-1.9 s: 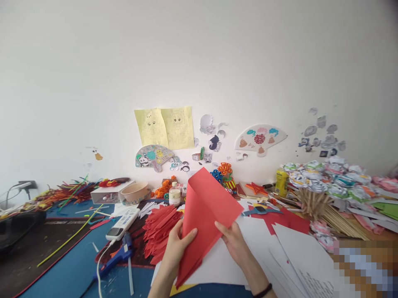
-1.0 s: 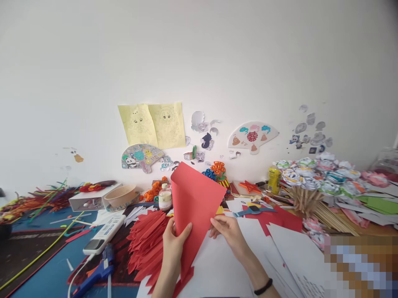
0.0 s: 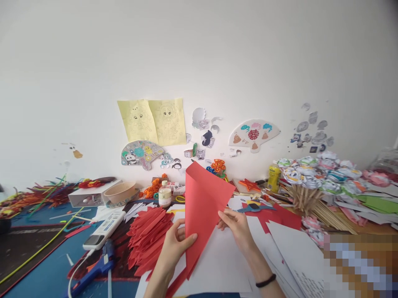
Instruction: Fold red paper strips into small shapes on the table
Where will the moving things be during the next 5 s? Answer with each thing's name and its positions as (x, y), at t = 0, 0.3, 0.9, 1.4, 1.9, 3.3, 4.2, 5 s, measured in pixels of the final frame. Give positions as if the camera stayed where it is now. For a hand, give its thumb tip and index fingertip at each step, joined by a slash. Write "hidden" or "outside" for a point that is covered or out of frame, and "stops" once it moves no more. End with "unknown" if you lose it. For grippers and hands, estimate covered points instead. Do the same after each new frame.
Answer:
large red paper sheet: (205, 204) (204, 203) (210, 208) (214, 207) (211, 203) (220, 200) (222, 198) (221, 233)
left hand: (198, 233)/(196, 223) (199, 234)/(196, 225) (208, 246)/(206, 230) (211, 250)/(211, 241) (210, 248)/(206, 238) (207, 249)/(207, 242) (201, 249)/(205, 243) (200, 253)/(205, 239)
right hand: (220, 211)/(220, 222) (220, 211)/(219, 220) (226, 207)/(226, 219) (231, 206)/(229, 214) (227, 208)/(220, 214) (227, 215)/(226, 218) (228, 216)/(229, 222) (229, 238)/(226, 240)

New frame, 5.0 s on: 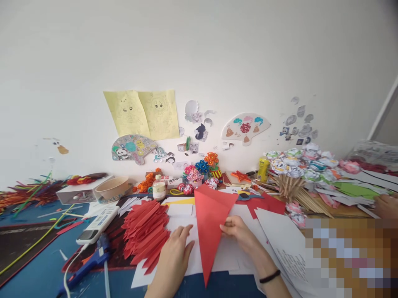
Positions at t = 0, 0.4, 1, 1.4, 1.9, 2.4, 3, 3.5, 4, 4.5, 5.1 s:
large red paper sheet: (212, 221) (213, 226) (216, 224) (216, 225) (216, 227) (213, 231) stops
left hand: (193, 240)/(197, 228) (216, 238)/(220, 224) (217, 237)/(222, 227) (217, 237)/(223, 227) (218, 238)/(223, 227) (208, 226)/(204, 213) (199, 209)/(191, 202) (203, 219)/(196, 208) (206, 238)/(200, 224) (210, 277)/(213, 257) outside
right hand: (219, 224)/(217, 227) (223, 234)/(222, 233) (241, 231)/(228, 216) (240, 230)/(227, 216) (229, 229)/(226, 219) stops

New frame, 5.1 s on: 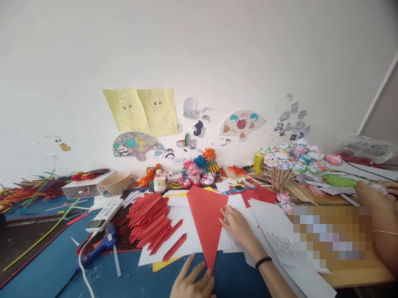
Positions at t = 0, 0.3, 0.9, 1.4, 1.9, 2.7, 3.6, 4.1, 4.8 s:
large red paper sheet: (208, 218) (209, 217) (208, 219) (209, 216) (207, 218) (207, 206) (221, 248) (219, 235) (218, 223)
left hand: (216, 285)/(214, 281) (201, 224)/(202, 218) (196, 201)/(193, 198) (199, 218)/(199, 215) (213, 266)/(215, 276) (197, 201)/(198, 209) (186, 259)/(197, 247) (196, 263)/(203, 257) (209, 245)/(218, 232)
right hand: (222, 218)/(220, 209) (224, 217)/(220, 209) (224, 217)/(221, 208) (224, 217)/(221, 208) (224, 218)/(221, 209) (227, 204)/(225, 195) (246, 251)/(230, 239) (239, 254)/(232, 244) (233, 221)/(244, 231)

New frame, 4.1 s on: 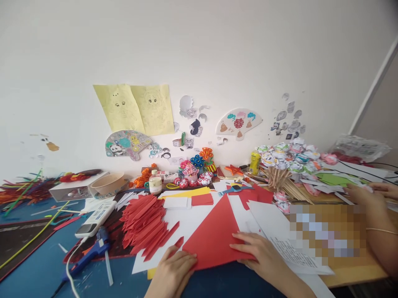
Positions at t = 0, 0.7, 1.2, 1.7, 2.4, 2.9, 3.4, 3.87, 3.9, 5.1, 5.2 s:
large red paper sheet: (218, 238) (216, 226) (216, 223) (216, 222) (217, 223) (216, 225) stops
left hand: (194, 270)/(201, 262) (207, 249)/(217, 235) (216, 257)/(220, 234) (213, 258)/(220, 239) (213, 258)/(216, 237) (201, 259)/(203, 237) (192, 260)/(192, 240) (202, 256)/(204, 241) (204, 255)/(205, 240) (199, 257)/(204, 241) (199, 257)/(204, 241)
right hand: (239, 258)/(231, 247) (232, 223)/(243, 233) (227, 247)/(219, 231) (227, 254)/(216, 237) (223, 256)/(213, 240) (223, 256)/(212, 241) (223, 257)/(212, 241) (222, 257)/(212, 243) (221, 257)/(211, 243) (243, 256)/(236, 245) (246, 257)/(238, 247)

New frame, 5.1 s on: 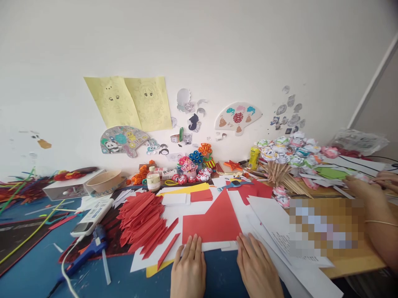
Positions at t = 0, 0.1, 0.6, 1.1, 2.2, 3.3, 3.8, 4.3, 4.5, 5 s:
large red paper sheet: (215, 222) (214, 222) (215, 221) (216, 219) (216, 219) (218, 225) (219, 222) (219, 215) (220, 215) (212, 218)
left hand: (199, 254)/(203, 238) (198, 254)/(203, 237) (211, 245)/(219, 236) (216, 238)/(216, 241) (222, 242)/(222, 241) (178, 255)/(191, 230) (191, 235)/(196, 234) (202, 230)/(202, 234) (203, 230)/(207, 232) (207, 251)/(215, 237)
right hand: (243, 252)/(236, 241) (246, 252)/(238, 242) (246, 246)/(233, 236) (243, 234)/(239, 245) (244, 240)/(235, 246) (256, 270)/(232, 248) (219, 245)/(207, 236) unknown

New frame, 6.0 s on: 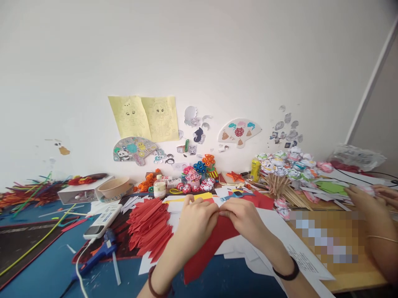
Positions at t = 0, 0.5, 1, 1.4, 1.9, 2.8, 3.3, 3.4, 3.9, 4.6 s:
large red paper sheet: (215, 238) (218, 237) (210, 227) (210, 227) (202, 225) (211, 216) (211, 224) (213, 228) (213, 235) (209, 239)
left hand: (214, 211)/(215, 219) (197, 212)/(200, 222) (205, 201)/(204, 202) (205, 201)/(207, 206) (194, 203)/(197, 209) (206, 224)/(201, 200) (189, 213)/(194, 216) (193, 213)/(198, 220) (197, 219)/(200, 216) (201, 205)/(202, 202)
right hand: (221, 208)/(220, 217) (232, 205)/(229, 213) (222, 197)/(219, 202) (214, 201)/(212, 205) (228, 207)/(228, 210) (214, 218)/(208, 212) (218, 227)/(213, 213) (219, 222)/(214, 209) (221, 221)/(213, 205) (205, 211)/(219, 212)

